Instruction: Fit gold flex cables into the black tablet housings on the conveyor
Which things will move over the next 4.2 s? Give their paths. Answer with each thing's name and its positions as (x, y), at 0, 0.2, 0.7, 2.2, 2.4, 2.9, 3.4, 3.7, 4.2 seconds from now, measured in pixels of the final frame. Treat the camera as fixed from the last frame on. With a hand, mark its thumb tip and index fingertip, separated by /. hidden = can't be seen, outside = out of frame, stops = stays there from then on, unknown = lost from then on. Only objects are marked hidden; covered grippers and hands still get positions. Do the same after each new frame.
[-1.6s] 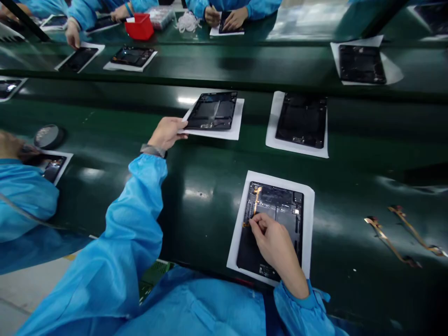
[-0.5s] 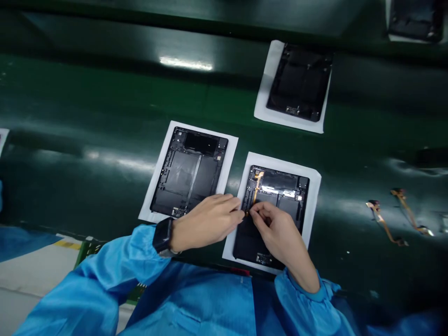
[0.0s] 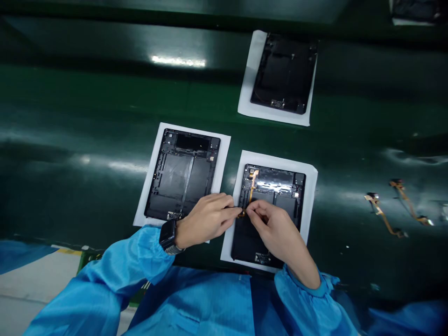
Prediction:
right hand: (249, 209)/(247, 216) (248, 209)/(247, 216) (248, 211)/(248, 216) (259, 219)/(256, 211) (257, 220)/(252, 213) (249, 222)/(243, 215) (260, 216)/(255, 210) (253, 221)/(247, 213) (247, 219)/(238, 214)

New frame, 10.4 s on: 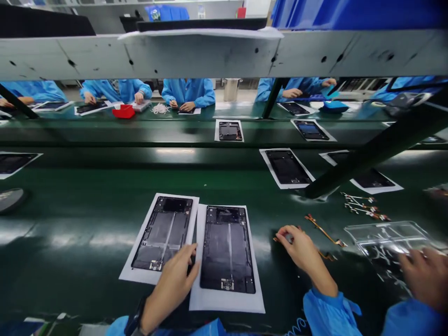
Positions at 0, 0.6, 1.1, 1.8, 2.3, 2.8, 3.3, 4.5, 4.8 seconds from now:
black tablet housing on white sheet: (227, 248) (227, 251) (229, 253) (240, 259) stops
gold flex cable: (298, 248) (282, 251) (280, 250) (256, 238) (224, 227) (222, 225) (222, 227) stops
left hand: (200, 257)/(202, 243) (214, 208)/(216, 210) (217, 208)/(218, 211) (241, 265)/(238, 246) (216, 236)/(223, 232) (218, 234)/(222, 232) (216, 239)/(224, 235) (216, 238)/(222, 238) (218, 242)/(222, 240)
right hand: (279, 233)/(278, 237) (283, 238)/(280, 235) (288, 249)/(284, 247) (247, 234)/(246, 235) (228, 216)/(229, 218) (224, 214)/(223, 215) (223, 214)/(226, 213) (222, 220)/(227, 214) (222, 221)/(227, 214)

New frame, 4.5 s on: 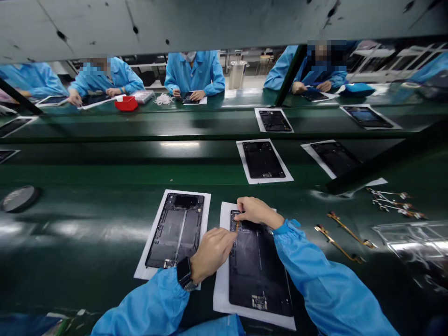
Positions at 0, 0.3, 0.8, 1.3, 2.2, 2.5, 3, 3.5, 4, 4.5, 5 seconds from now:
small red pry tool: hidden hidden hidden hidden hidden hidden hidden (249, 246) (241, 249) (234, 252) (233, 250)
left hand: (233, 240)/(239, 239) (234, 243)/(239, 241) (236, 244)/(241, 241) (238, 248)/(242, 244) (239, 251)/(243, 247) (239, 251)/(242, 247) (239, 252)/(242, 243) (232, 260)/(238, 246) (229, 260)/(232, 243) (231, 262)/(233, 238) (231, 260)/(234, 238)
right hand: (236, 219)/(242, 213) (236, 220)/(241, 213) (237, 220)/(240, 214) (238, 218)/(245, 212) (239, 217)/(247, 212) (239, 217)/(247, 212) (256, 223)/(249, 225) (252, 248)/(246, 247) (244, 254)/(237, 253) (241, 256)/(234, 252) (240, 255)/(232, 255)

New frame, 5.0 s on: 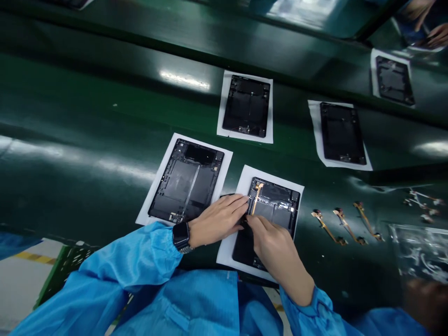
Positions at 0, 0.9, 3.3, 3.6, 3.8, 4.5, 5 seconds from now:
black tablet housing on white sheet: (246, 105) (246, 105) hidden hidden (274, 200) (259, 228) (259, 228)
gold flex cable: (328, 229) (328, 229) (317, 211) (318, 211) (320, 209) (321, 232) (249, 197)
right hand: (257, 225)/(245, 222) (257, 222)/(248, 217) (356, 216)/(344, 210) (355, 214)/(348, 209) (357, 216)/(348, 209) (322, 235)/(313, 233) (257, 185)/(253, 187)

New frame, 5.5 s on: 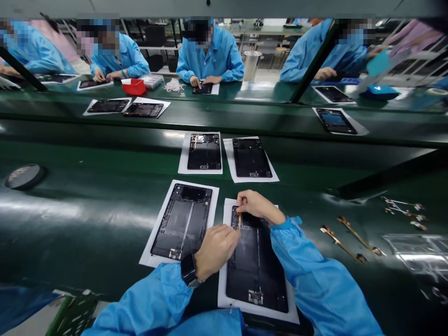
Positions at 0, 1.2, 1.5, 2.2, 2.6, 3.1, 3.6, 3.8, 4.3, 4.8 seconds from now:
small red pry tool: hidden hidden hidden hidden hidden hidden (261, 244) (245, 243) (241, 244) (236, 245)
left hand: (239, 236)/(241, 238) (239, 241)/(242, 239) (239, 243)/(242, 240) (240, 246)/(243, 243) (241, 247)/(242, 244) (240, 256)/(242, 242) (236, 256)/(242, 243) (230, 249)/(235, 238) stops
right hand: (238, 210)/(240, 207) (238, 215)/(240, 207) (239, 212)/(242, 207) (239, 212)/(243, 206) (238, 212)/(243, 206) (259, 209)/(250, 212) (259, 243)/(256, 241) (249, 249)/(246, 248) (238, 247)/(236, 250) (238, 250)/(236, 248)

